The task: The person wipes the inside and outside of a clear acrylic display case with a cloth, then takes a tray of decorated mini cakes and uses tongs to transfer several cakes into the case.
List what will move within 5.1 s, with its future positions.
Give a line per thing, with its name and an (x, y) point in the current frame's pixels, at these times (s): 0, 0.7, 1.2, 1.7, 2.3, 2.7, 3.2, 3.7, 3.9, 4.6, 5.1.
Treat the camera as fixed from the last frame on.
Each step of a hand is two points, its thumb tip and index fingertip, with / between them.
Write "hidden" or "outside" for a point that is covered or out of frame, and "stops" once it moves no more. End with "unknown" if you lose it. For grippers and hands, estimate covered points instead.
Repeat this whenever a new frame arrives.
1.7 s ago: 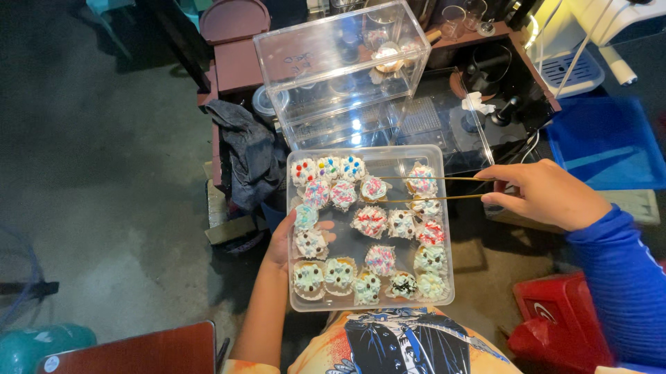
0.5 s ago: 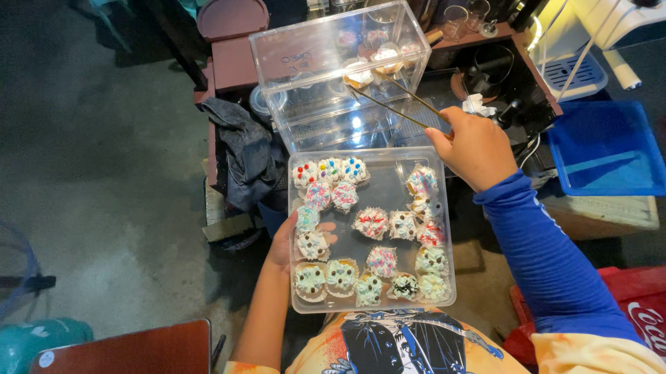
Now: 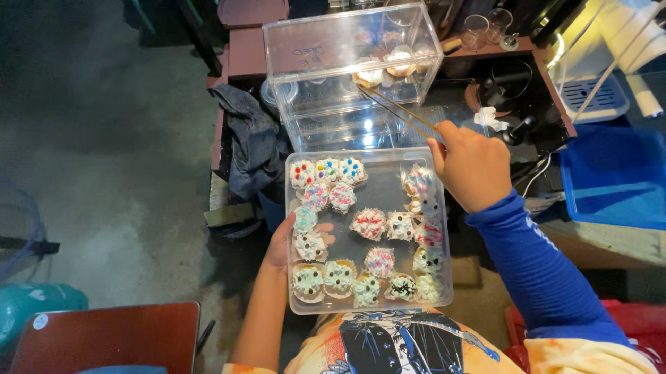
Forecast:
gold metal tongs: (406, 115) (403, 116) (436, 203) (420, 203) (415, 200) (411, 205) (428, 186) (438, 124) (434, 123) (402, 141) (415, 140)
mini cake with pink and blue sprinkles: (342, 196) (342, 196) (342, 196) (342, 196) (342, 196) (341, 198) (348, 169) (379, 88) (379, 87) (379, 88) (397, 82)
left hand: (290, 213)/(317, 210) (287, 207)/(313, 206) (290, 197)/(316, 200) (293, 193)/(319, 198) (294, 195)/(320, 198) stops
right hand: (428, 143)/(442, 138) (425, 147)/(437, 135) (472, 223)/(476, 194) (455, 220)/(454, 193) (448, 218)/(445, 192) (442, 220)/(438, 194) (465, 208)/(459, 183) (460, 153)/(476, 135) (454, 150)/(471, 134) (424, 177)/(433, 166) (438, 178)/(450, 172)

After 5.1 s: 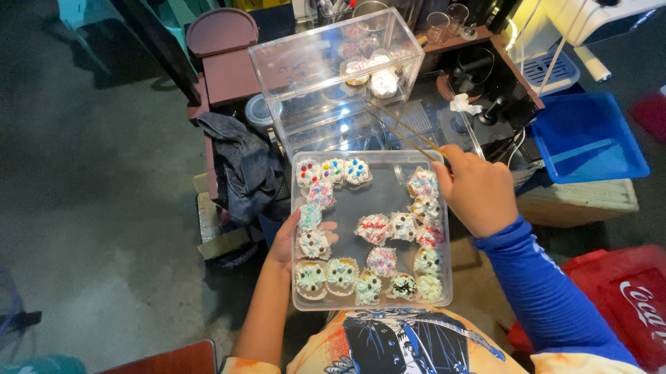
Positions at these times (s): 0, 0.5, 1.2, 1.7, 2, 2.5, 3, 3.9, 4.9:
gold metal tongs: (408, 133) (420, 123) (412, 154) (422, 183) (421, 185) (430, 186) (384, 122) (364, 115) (405, 181)
white mini cake with blue candies: (357, 171) (357, 171) (357, 171) (357, 171) (357, 171) (365, 172) (329, 97) (327, 76) (331, 78)
right hand: (435, 164)/(445, 157) (443, 155)/(457, 153) (450, 185)/(452, 163) (461, 207)/(465, 178) (456, 205)/(456, 180) (462, 204)/(462, 185) (405, 144)/(414, 131) (388, 137)/(399, 133) (439, 202)/(442, 182)

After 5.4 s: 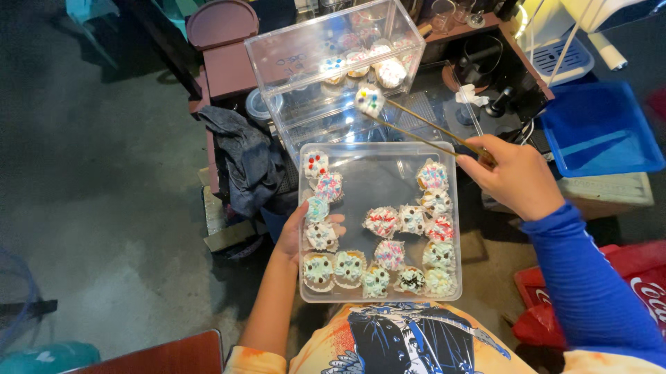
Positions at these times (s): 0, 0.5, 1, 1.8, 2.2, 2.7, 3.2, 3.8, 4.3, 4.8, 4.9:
gold metal tongs: (430, 130) (414, 116) (396, 133) (396, 168) (410, 176) (389, 169) (401, 161) (394, 119) (406, 138) (389, 139) (387, 139)
white mini cake with multicolored candies: (368, 100) (358, 83) stops
white mini cake with red candies: (315, 164) (315, 164) (315, 164) (315, 164) (315, 164) (326, 162) (333, 142) (339, 89) stops
right hand: (460, 163)/(469, 145) (439, 142)/(453, 130) (425, 158)/(433, 151) (444, 187)/(442, 163) (447, 192)/(446, 169) (426, 187)/(425, 166) (439, 178)/(438, 159) (414, 142)/(426, 129) (431, 163)/(442, 150) (416, 164)/(424, 150) (415, 164)/(424, 150)

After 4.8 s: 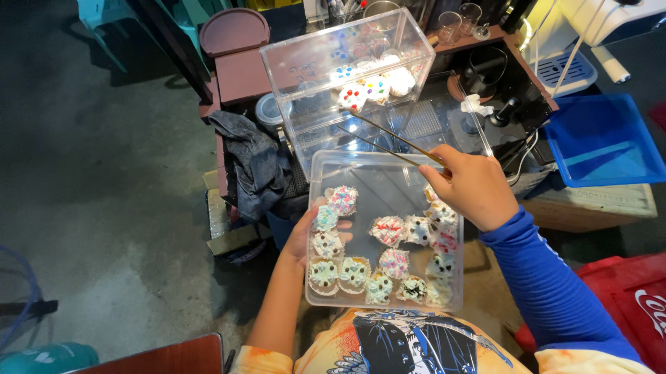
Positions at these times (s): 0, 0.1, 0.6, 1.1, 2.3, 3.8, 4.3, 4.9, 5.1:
clear plastic tray: (385, 230) (383, 228) (370, 222) (379, 222) (379, 223) (394, 217) (390, 215) (386, 212) (378, 209)
gold metal tongs: (395, 144) (393, 144) (424, 185) (399, 186) (342, 114) (487, 182) (473, 175) (396, 184) (399, 181)
mini cake with pink and blue sprinkles: (342, 201) (342, 201) (342, 201) (335, 191) (294, 87) (281, 92) stops
mini cake with pastel sprinkles: (432, 193) (432, 193) (432, 193) (432, 193) (432, 193) (432, 193) (425, 163) (343, 175) (335, 174)
left hand: (314, 207)/(335, 204) (311, 207)/(334, 206) (296, 204)/(322, 205) (305, 200)/(330, 201) (307, 204)/(326, 197) (334, 206)/(342, 195) (328, 206)/(336, 195) (314, 204)/(329, 195) (305, 203)/(321, 193)
right hand: (422, 170)/(430, 156) (421, 170)/(430, 156) (454, 203)/(458, 175) (433, 199)/(431, 174) (360, 136)/(375, 126) (499, 198)/(530, 189) (490, 191)/(517, 184) (421, 199)/(433, 183) (433, 197)/(440, 172)

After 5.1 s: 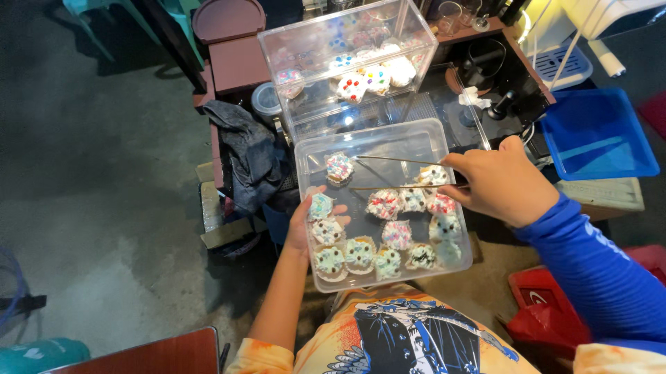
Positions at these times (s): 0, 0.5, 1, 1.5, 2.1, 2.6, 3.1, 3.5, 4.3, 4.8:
clear plastic tray: (382, 204) (380, 212) (379, 213) (374, 216) (373, 218) (371, 215) (368, 214) (375, 215) (384, 210) (379, 205)
gold metal tongs: (408, 175) (400, 169) (366, 132) (378, 147) (368, 124) (365, 140) (361, 129) (394, 184) (394, 177) (400, 132)
mini cake with pastel sprinkles: (339, 167) (335, 165) (308, 103) (310, 98) (315, 86) (317, 73) stops
mint frosted mini cake: (319, 206) (319, 206) (319, 206) (319, 206) (319, 206) (319, 206) (319, 206) (319, 206) (327, 188) (329, 114)
left hand: (309, 197)/(325, 187) (302, 195)/(323, 187) (302, 196)/(322, 188) (298, 197)/(318, 190) (298, 198)/(318, 191) (295, 198)/(316, 190) (293, 198)/(312, 190) (300, 193)/(322, 187) (307, 185)/(330, 181) (301, 183)/(323, 180)
right hand: (442, 191)/(450, 166) (439, 186)/(438, 163) (392, 157)/(400, 138) (399, 171)/(410, 156) (389, 152)/(403, 149) (378, 156)/(391, 153) (387, 162)/(400, 150) (438, 199)/(432, 170) (431, 187)/(426, 169) (433, 152)/(436, 131)

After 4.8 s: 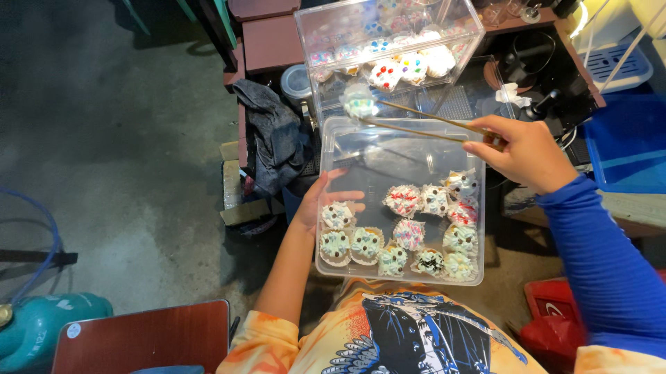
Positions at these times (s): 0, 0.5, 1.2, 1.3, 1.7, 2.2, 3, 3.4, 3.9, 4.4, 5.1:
clear plastic tray: (401, 201) (401, 200) (396, 199) (396, 199) (394, 200) (403, 202) (414, 207) stops
gold metal tongs: (432, 126) (395, 104) (409, 115) (430, 126) (489, 164) (495, 212) (421, 194) (441, 163) (442, 194) (434, 196) (421, 199)
mint frosted mini cake: (359, 101) (332, 84) stops
white mini cake with chocolate chips: (337, 215) (337, 215) (337, 215) (337, 215) (337, 215) (337, 215) (346, 216) (362, 178) (367, 173) stops
left hand: (323, 172)/(345, 170) (322, 173)/(344, 170) (318, 173)/(339, 170) (316, 173)/(338, 171) (318, 172)/(340, 171) (327, 171)/(348, 171) (342, 172)/(361, 170) (340, 170)/(366, 176) (341, 167)/(368, 179) (348, 160)/(373, 175) (349, 160)/(375, 177)
right hand: (466, 149)/(471, 127) (425, 126)/(434, 107) (447, 135)/(452, 114) (471, 144)/(471, 118) (538, 186)/(531, 149) (539, 230)/(529, 192) (455, 205)/(444, 177) (486, 176)/(483, 149) (495, 200)/(477, 172) (473, 193)/(450, 168) (461, 192)/(437, 169)

